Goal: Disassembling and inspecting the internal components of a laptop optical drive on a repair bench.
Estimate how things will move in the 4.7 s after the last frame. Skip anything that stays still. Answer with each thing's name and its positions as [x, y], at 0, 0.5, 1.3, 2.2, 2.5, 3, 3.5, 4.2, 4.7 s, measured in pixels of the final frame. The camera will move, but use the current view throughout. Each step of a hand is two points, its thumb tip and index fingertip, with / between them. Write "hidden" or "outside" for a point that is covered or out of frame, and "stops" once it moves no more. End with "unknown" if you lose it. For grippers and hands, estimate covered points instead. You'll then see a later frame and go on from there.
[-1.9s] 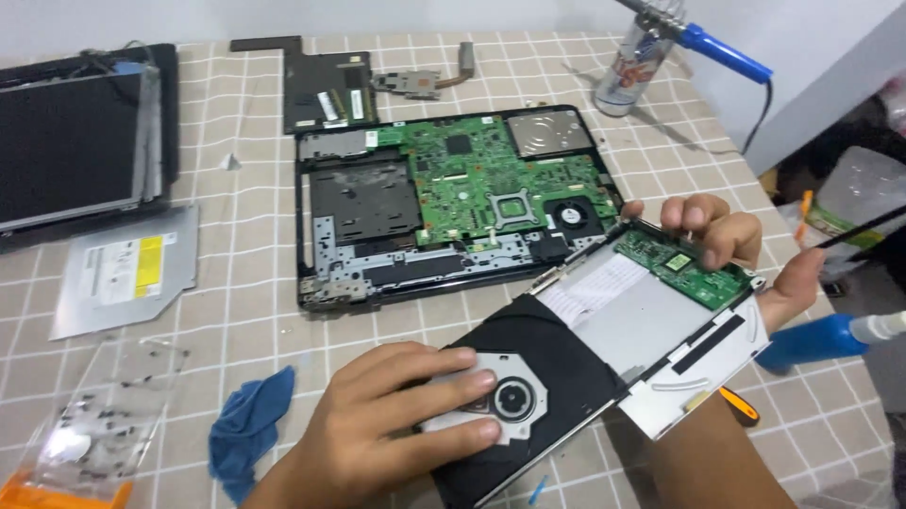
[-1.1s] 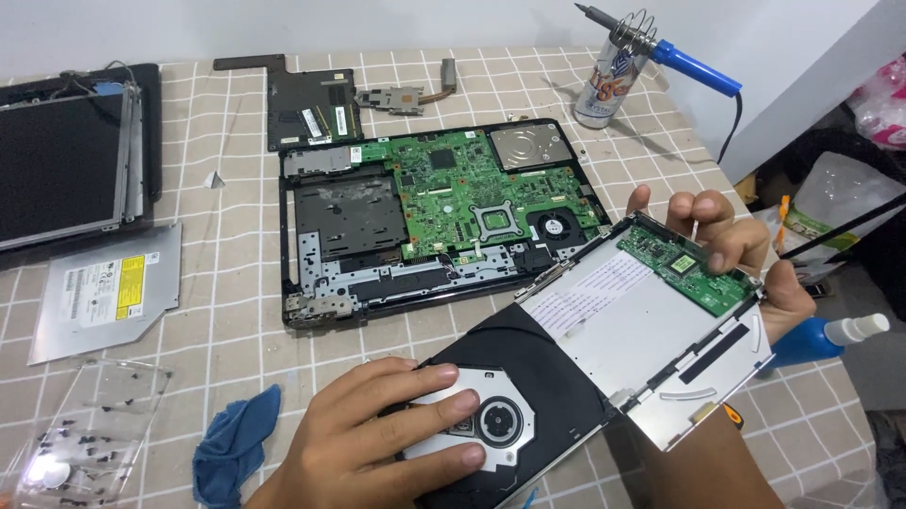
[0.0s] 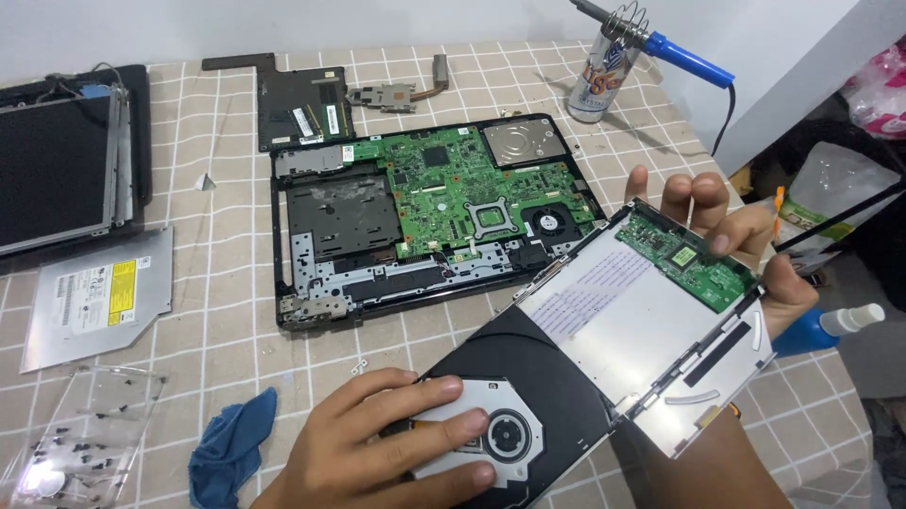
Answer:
slim laptop optical drive: [587, 361] [568, 341] [467, 295] [471, 293] [467, 303] [410, 397] outside outside outside
left hand: [481, 493]/[493, 466] [442, 503]/[437, 398] [364, 339]/[362, 301] [367, 348]/[355, 302] [371, 374]/[343, 279] outside/[236, 427] outside outside outside
right hand: [774, 259]/[718, 259] [731, 218]/[676, 252] [552, 226]/[575, 195] [575, 216]/[590, 194] [561, 215]/[578, 194] [489, 270]/[497, 238] [649, 379]/[545, 383] [704, 390]/[581, 417] [521, 269]/[487, 343]

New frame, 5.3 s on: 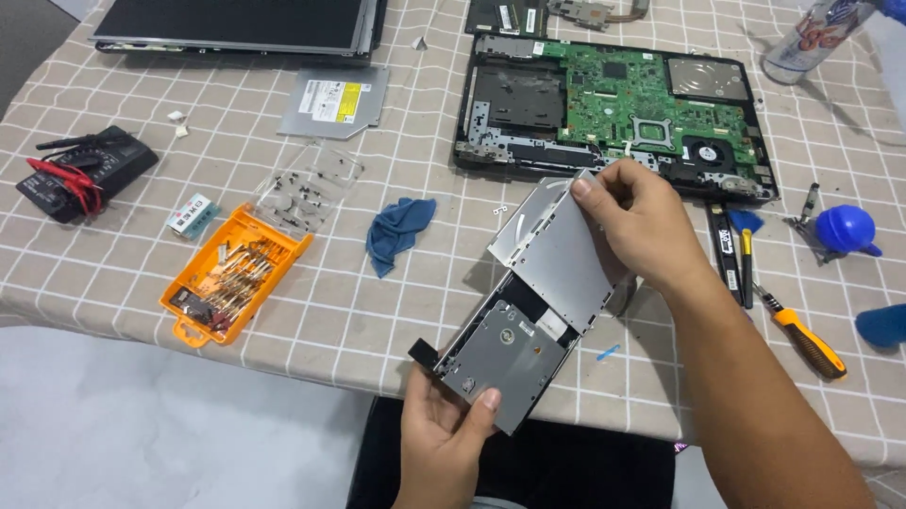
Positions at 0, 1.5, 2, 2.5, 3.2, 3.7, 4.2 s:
slim laptop optical drive: [527, 301] [586, 321] [669, 333] [686, 335] [680, 319] [575, 259] [585, 283]
left hand: [494, 394]/[462, 346] [548, 428]/[539, 358] [630, 495]/[666, 371] [684, 423]/[713, 389] [664, 403]/[702, 364] [557, 344]/[598, 312] [570, 385]/[567, 308]
right hand: [577, 184]/[595, 203] [596, 169]/[592, 195] [790, 174]/[689, 201] [827, 187]/[747, 211] [835, 167]/[752, 181] [681, 192]/[632, 103] [670, 177]/[633, 88]

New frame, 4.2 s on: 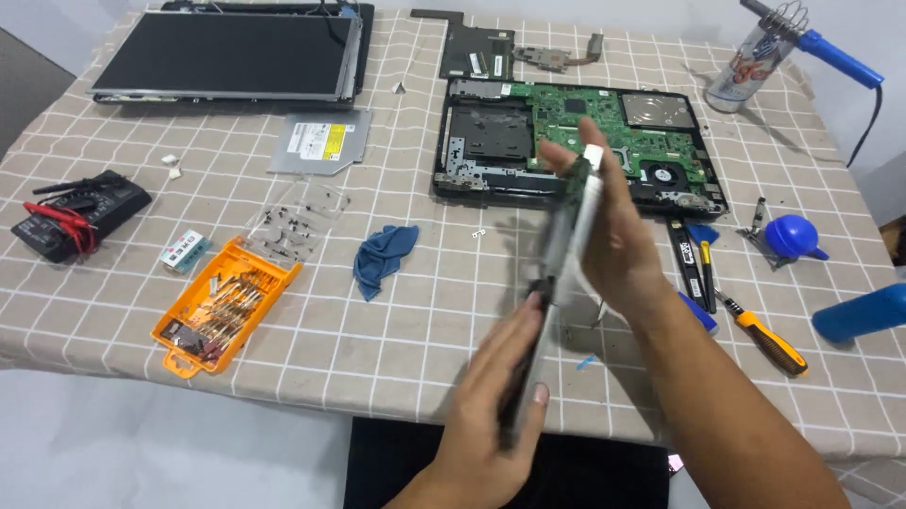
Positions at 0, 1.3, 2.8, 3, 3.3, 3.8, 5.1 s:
slim laptop optical drive: [552, 290] [503, 302] [500, 304] [501, 302] [498, 304] [510, 312] [489, 312]
blue and grey screwdriver: [695, 311] hidden [632, 312] [651, 311] [581, 341] [591, 283] [327, 157]
metal tweezers: [600, 310] [605, 296] hidden [673, 289] stops
left hand: [544, 385]/[537, 313] [462, 393]/[437, 285] [449, 387]/[421, 279] [448, 383]/[424, 280] [447, 385]/[425, 279] [455, 395]/[453, 285] [450, 379]/[457, 285]
right hand: [614, 191]/[583, 120] [574, 210]/[573, 205] [627, 322]/[619, 312] [635, 324]/[663, 311] [570, 349]/[571, 328] [569, 284]/[577, 273] [358, 191]/[367, 191]

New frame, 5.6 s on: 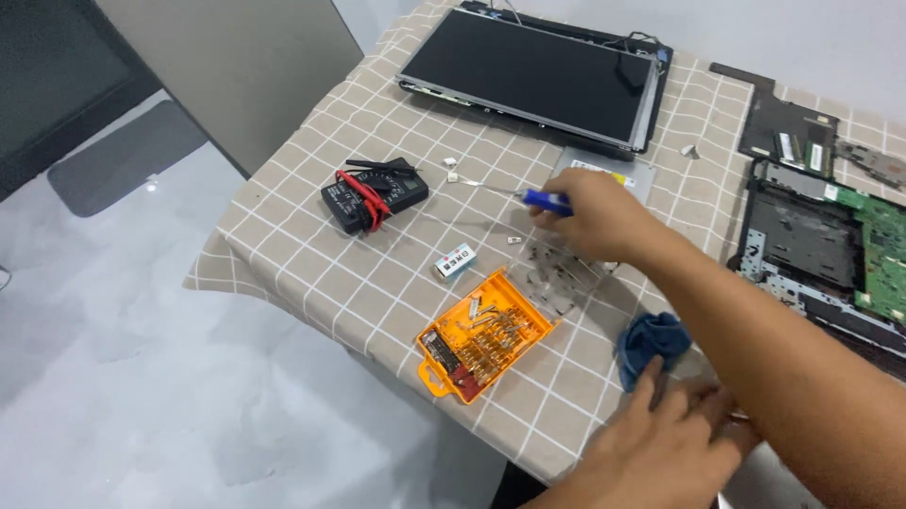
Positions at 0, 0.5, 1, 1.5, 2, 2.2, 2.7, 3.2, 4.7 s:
slim laptop optical drive: [851, 484] [877, 479] [894, 474] [897, 453] [886, 452] [887, 458] [883, 471] outside [881, 464]
blue and grey screwdriver: [538, 199] outside outside outside outside outside outside outside outside
left hand: [720, 472]/[764, 419] [754, 493]/[749, 369] [780, 470]/[811, 372] [800, 444]/[836, 377] [771, 451]/[827, 389] [772, 454]/[820, 391] [788, 447]/[813, 390] [831, 417]/[862, 395] [801, 438]/[823, 397]
right hand: [537, 218]/[536, 218] outside outside outside outside outside outside outside outside

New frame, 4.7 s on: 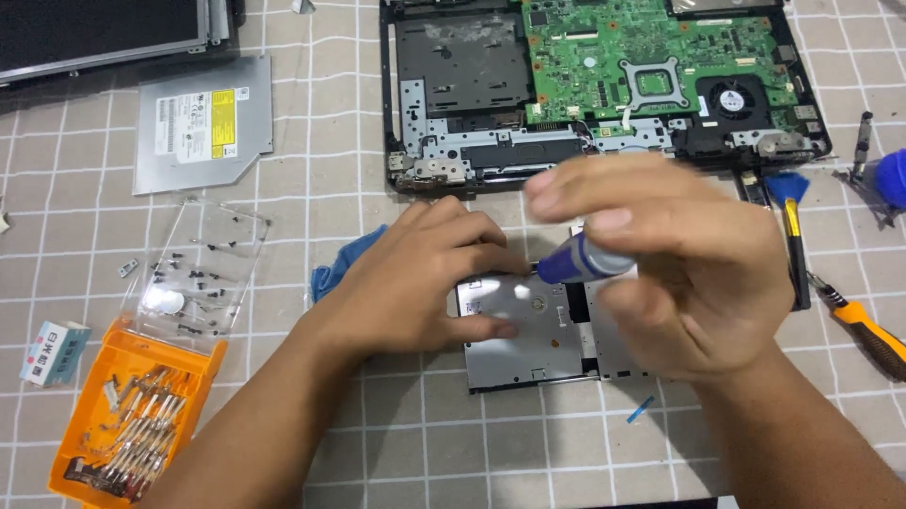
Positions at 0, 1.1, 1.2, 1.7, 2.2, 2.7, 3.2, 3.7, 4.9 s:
slim laptop optical drive: [580, 322] [604, 329] [605, 329] [602, 329] [591, 326] [593, 327] [595, 328] [599, 321] [597, 319]
blue and grey screwdriver: [566, 263] [583, 243] [589, 244] [586, 257] [590, 249] [587, 273] [604, 251] [678, 222] [665, 253]
left hand: [509, 338]/[523, 274] [521, 340]/[529, 286] [523, 340]/[530, 286] [524, 333]/[528, 285] [524, 331]/[529, 283] [525, 325]/[513, 289] [521, 348]/[522, 283] [516, 343]/[524, 288] [517, 340]/[512, 287]
right hand: [615, 297]/[590, 227] [568, 249]/[599, 183] [569, 247]/[606, 189] [600, 241]/[584, 192] [628, 217]/[611, 174] [614, 260]/[606, 231] [613, 272]/[646, 206] [768, 196]/[797, 169] [650, 307]/[742, 206]

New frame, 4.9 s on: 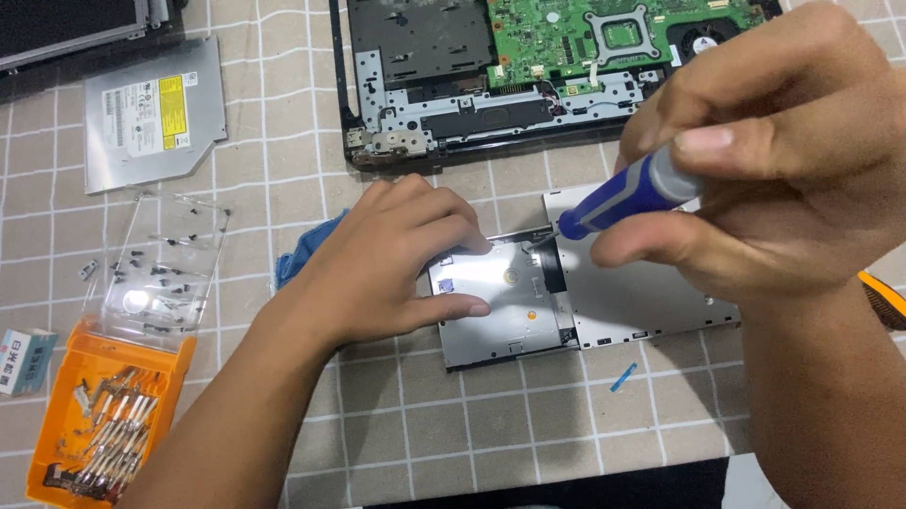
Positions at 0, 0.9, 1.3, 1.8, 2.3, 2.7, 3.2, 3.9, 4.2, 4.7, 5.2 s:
blue and grey screwdriver: [612, 202] [592, 194] [592, 180] [589, 172] [591, 182] [570, 195] [584, 170] [585, 186] [575, 182] [594, 202] [593, 224]
left hand: [485, 314]/[477, 259] [490, 315]/[477, 257] [488, 311]/[478, 254] [482, 310]/[483, 253] [480, 352]/[498, 260] [481, 324]/[487, 256] [480, 299]/[489, 255] [482, 297]/[498, 237] [482, 297]/[495, 234] [495, 302]/[504, 232] [522, 305]/[526, 233]
right hand: [602, 263]/[685, 141] [587, 213]/[668, 154] [596, 190]/[678, 146] [634, 169]/[629, 125] [649, 146]/[625, 130] [621, 174]/[601, 164] [656, 131]/[641, 69] [611, 185]/[639, 113] [613, 217]/[615, 115] [612, 234]/[650, 129] [607, 227]/[630, 132]

